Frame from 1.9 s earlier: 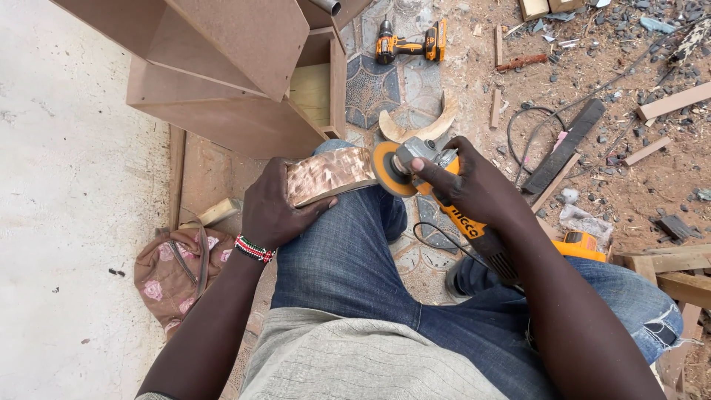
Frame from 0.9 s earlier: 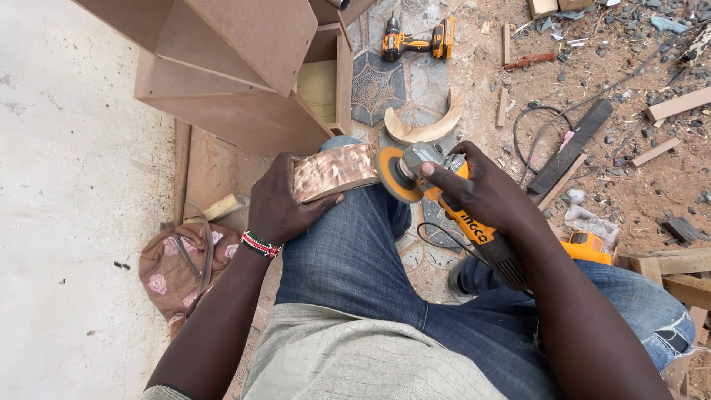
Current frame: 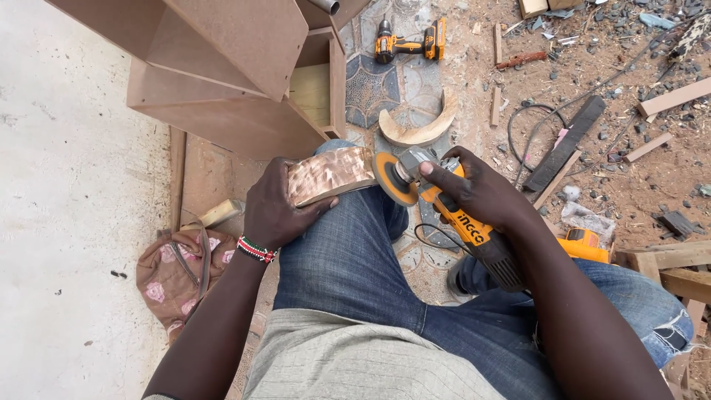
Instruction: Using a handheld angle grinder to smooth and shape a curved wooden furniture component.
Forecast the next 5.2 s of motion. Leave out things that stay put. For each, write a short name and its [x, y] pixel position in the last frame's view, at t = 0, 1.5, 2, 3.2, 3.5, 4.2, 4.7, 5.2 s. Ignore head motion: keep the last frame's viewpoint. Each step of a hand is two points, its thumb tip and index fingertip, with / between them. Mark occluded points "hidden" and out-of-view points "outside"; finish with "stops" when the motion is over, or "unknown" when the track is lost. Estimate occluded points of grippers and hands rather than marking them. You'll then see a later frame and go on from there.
orange angle grinder: [460, 217] [466, 213] [460, 193] [469, 188] [483, 209] [480, 220] [476, 211] [502, 228]
curved wooden piece: [330, 176] [330, 176] [342, 179] [353, 176] [355, 177] [354, 174] [352, 170] [357, 169]
left hand: [337, 198]/[297, 168] [336, 200]/[296, 167] [348, 203]/[311, 170] [359, 201]/[322, 169] [357, 202]/[321, 170] [356, 200]/[320, 166] [357, 198]/[321, 162] [358, 197]/[332, 151]
right hand: [430, 164]/[446, 165] [426, 175]/[449, 164] [412, 152]/[442, 141] [415, 159]/[455, 132] [446, 158]/[474, 162] [429, 174]/[471, 161] [419, 174]/[467, 155] [490, 159]/[494, 174]

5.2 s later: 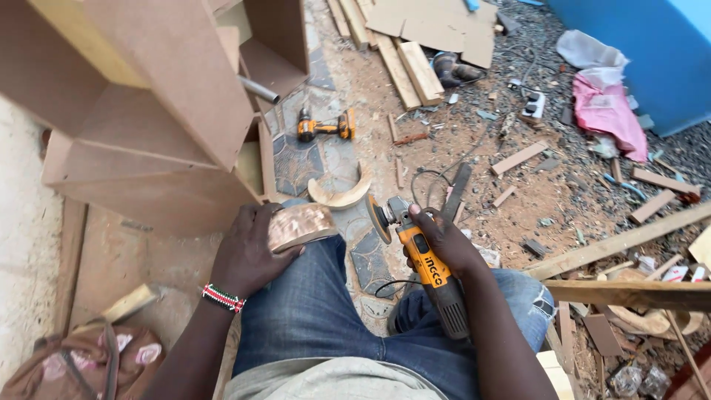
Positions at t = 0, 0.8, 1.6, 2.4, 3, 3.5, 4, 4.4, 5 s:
orange angle grinder: [427, 261] [525, 250] [555, 303] [584, 313] [528, 292] [525, 307] [524, 312] [528, 317] [519, 326]
curved wooden piece: [301, 226] [226, 209] [404, 304] [410, 276] [397, 250] stops
left hand: [304, 252]/[276, 211] [209, 169]/[167, 113] [406, 294]/[416, 284] [418, 321]/[422, 296] [443, 293]/[442, 258] [440, 297]/[445, 255] [432, 300]/[444, 255] stops
right hand: [411, 207]/[412, 221] [566, 205]/[531, 212] [599, 277]/[559, 263] [624, 268]/[587, 263] [514, 246]/[549, 237] [508, 259]/[545, 255] [508, 264]/[541, 260] [505, 271]/[546, 259] [492, 289]/[530, 276]

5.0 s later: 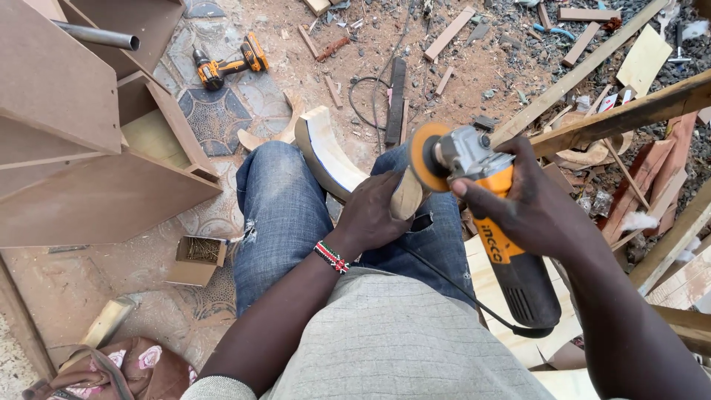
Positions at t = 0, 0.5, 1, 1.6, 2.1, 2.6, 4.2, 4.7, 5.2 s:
orange angle grinder: [497, 218] [499, 224] [505, 223] [497, 230] [490, 237] [500, 230] [616, 20] [569, 91] [587, 24]
curved wooden piece: [351, 186] [352, 186] [347, 189] [346, 188] [346, 188] [345, 183] [345, 161] [358, 172] [361, 175]
left hand: [408, 221]/[407, 171] [406, 220]/[407, 171] [405, 222]/[399, 175] [404, 220]/[400, 173] [405, 221]/[405, 175] [403, 218]/[398, 170] [395, 214]/[409, 161] [391, 219]/[419, 181] [396, 224]/[425, 188]
right hand: [461, 191]/[496, 162] [464, 198]/[500, 160] [471, 187]/[508, 170] [468, 200]/[504, 172] [460, 216]/[497, 179] [471, 201]/[517, 172] outside [537, 45]/[568, 24] outside

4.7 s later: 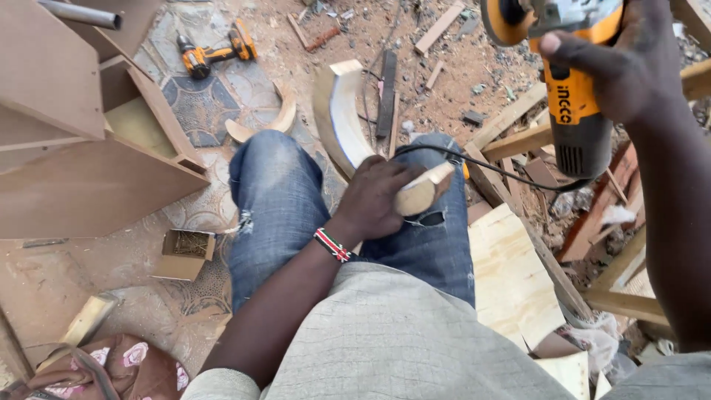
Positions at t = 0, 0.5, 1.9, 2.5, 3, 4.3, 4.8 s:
orange angle grinder: [575, 78] [591, 10] [539, 246] [530, 254] [526, 256] [535, 230] [540, 218]
curved wooden piece: [360, 161] [362, 164] [342, 170] stops
left hand: [393, 208]/[421, 169] [398, 213]/[428, 177] [397, 229]/[409, 188] [398, 229]/[407, 189] [399, 228]/[405, 187] [398, 229]/[409, 187] [397, 232]/[410, 190]
right hand: [545, 31]/[576, 9] outside [510, 213]/[522, 177] [502, 228]/[509, 188] [496, 235]/[502, 191] [493, 204]/[506, 164] [493, 188]/[502, 161]

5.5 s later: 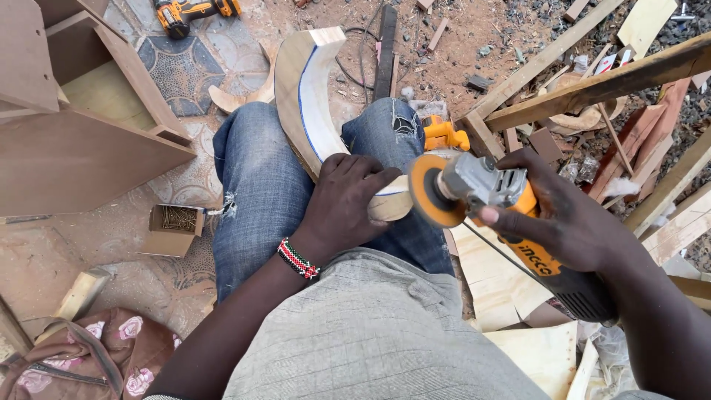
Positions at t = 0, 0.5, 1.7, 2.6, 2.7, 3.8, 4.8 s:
orange angle grinder: [522, 236] [519, 236] [487, 237] [472, 234] [476, 229] [491, 234] [493, 228]
curved wooden piece: [324, 151] [323, 151] [322, 149] [320, 145] [319, 145] [390, 162] [385, 163]
left hand: [386, 217]/[397, 173] [388, 216]/[397, 171] [392, 211]/[396, 168] [380, 208]/[384, 165] [378, 210]/[382, 168] [389, 130]/[359, 146] [362, 134]/[360, 155]
right hand: [487, 216]/[493, 171] [485, 223]/[493, 172] [483, 215]/[495, 186] [467, 209]/[479, 187] [474, 198]/[484, 184] [496, 197]/[507, 191] [473, 186]/[487, 177]

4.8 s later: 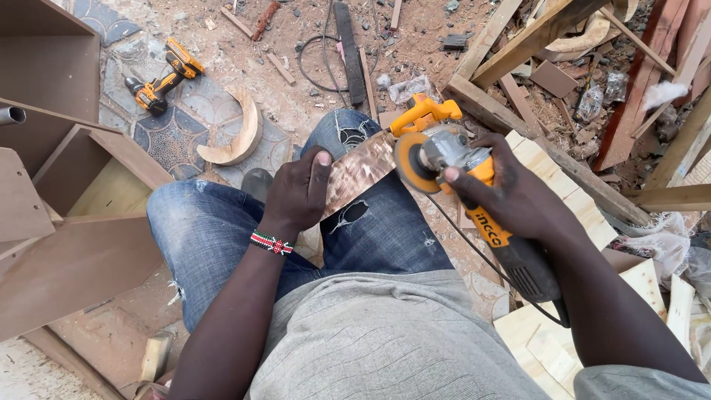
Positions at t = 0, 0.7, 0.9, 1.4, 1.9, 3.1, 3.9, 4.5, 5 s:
orange angle grinder: [487, 208] [480, 221] [488, 206] [479, 206] [468, 205] [464, 188] [489, 191] [494, 201] [475, 211]
curved wooden piece: [355, 172] [351, 179] [355, 177] [352, 181] [347, 186] [354, 187] [358, 176] [362, 177] [353, 178]
left hand: [319, 153]/[332, 169] [325, 159]/[331, 174] [324, 160]/[332, 174] [324, 161]/[332, 172] [322, 158]/[334, 174] [336, 160]/[340, 174] stops
right hand: [449, 172]/[471, 152] [437, 200]/[463, 154] [452, 179]/[477, 150] [434, 185]/[465, 143] [419, 187]/[447, 141] [407, 168]/[442, 113] [438, 163]/[482, 117] [446, 173]/[483, 133] [425, 204]/[457, 138]

